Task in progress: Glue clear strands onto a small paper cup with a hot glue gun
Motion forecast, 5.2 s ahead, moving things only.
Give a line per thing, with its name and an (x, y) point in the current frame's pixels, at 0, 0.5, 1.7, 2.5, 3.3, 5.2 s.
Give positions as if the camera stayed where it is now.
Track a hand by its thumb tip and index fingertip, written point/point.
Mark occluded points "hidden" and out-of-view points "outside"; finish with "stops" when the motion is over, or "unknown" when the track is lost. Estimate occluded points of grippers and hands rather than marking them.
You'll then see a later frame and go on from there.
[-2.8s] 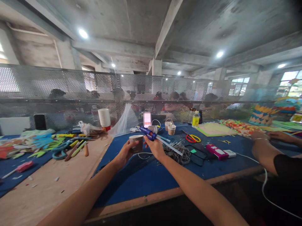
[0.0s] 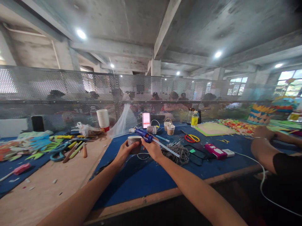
small gray yarn-wrapped paper cup: (134, 144) (134, 144) (134, 143) (136, 139) (135, 140) (130, 139)
blue hot glue gun: (145, 136) (145, 135) (150, 133) (150, 133) (150, 133) (148, 134)
left hand: (139, 142)/(138, 140) (139, 141)/(140, 139) (130, 139)/(139, 138) (140, 144)/(133, 135) (140, 145)/(133, 134) (130, 136)/(129, 137)
right hand: (142, 138)/(141, 141) (142, 138)/(141, 142) (145, 135)/(145, 140) (145, 135)/(144, 141) (145, 135)/(145, 141) (146, 138)/(148, 138)

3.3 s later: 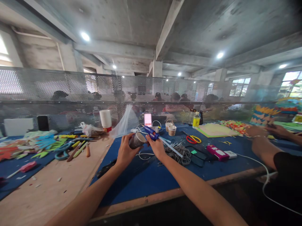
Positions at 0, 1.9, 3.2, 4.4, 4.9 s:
small gray yarn-wrapped paper cup: (137, 141) (132, 140) (130, 140) stops
blue hot glue gun: (152, 133) (150, 135) hidden (144, 141) (144, 140)
left hand: (142, 145)/(135, 134) (132, 137)/(132, 137) (132, 136)/(130, 137) stops

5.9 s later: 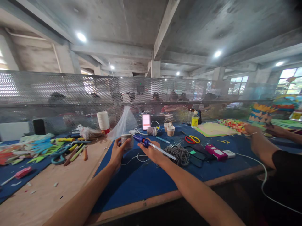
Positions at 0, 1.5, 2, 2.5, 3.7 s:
small gray yarn-wrapped paper cup: (126, 142) (127, 142) (132, 143) (134, 142) (135, 143)
blue hot glue gun: (143, 141) (143, 140) (151, 133) (148, 135) (146, 137)
left hand: (130, 138)/(126, 137) (129, 138)/(126, 138) (134, 140)/(130, 137) (137, 144)/(131, 137) (139, 145)/(133, 138)
right hand: (139, 144)/(142, 144) (140, 143)/(143, 144) (145, 135)/(145, 139) (142, 139)/(142, 139) (143, 141)/(144, 142)

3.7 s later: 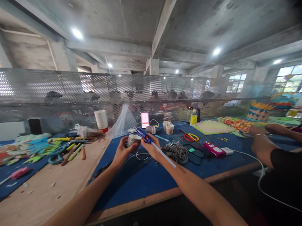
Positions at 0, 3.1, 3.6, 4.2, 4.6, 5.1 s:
left hand: (137, 143)/(132, 137) (135, 141)/(135, 138) (135, 140)/(131, 138) (137, 143)/(131, 137) (136, 141)/(132, 138) (132, 140)/(136, 139)

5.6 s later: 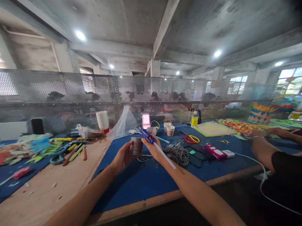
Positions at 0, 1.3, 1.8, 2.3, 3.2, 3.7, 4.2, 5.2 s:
small gray yarn-wrapped paper cup: (136, 146) (135, 142) (134, 142) (134, 143) (131, 141) (129, 140) (128, 140) (127, 140)
blue hot glue gun: (147, 136) (149, 137) (146, 145) (145, 147) (150, 133) (142, 140) stops
left hand: (134, 142)/(139, 141) (136, 148)/(137, 136) (130, 144)/(137, 139) (129, 143)/(137, 140) (131, 140)/(132, 138) (133, 141)/(129, 138) (132, 141)/(126, 137) (132, 140)/(124, 137)
right hand: (143, 139)/(146, 140) (148, 141)/(148, 139) (149, 149)/(149, 142) (147, 154)/(148, 145) (146, 136)/(147, 138) (138, 144)/(142, 147) stops

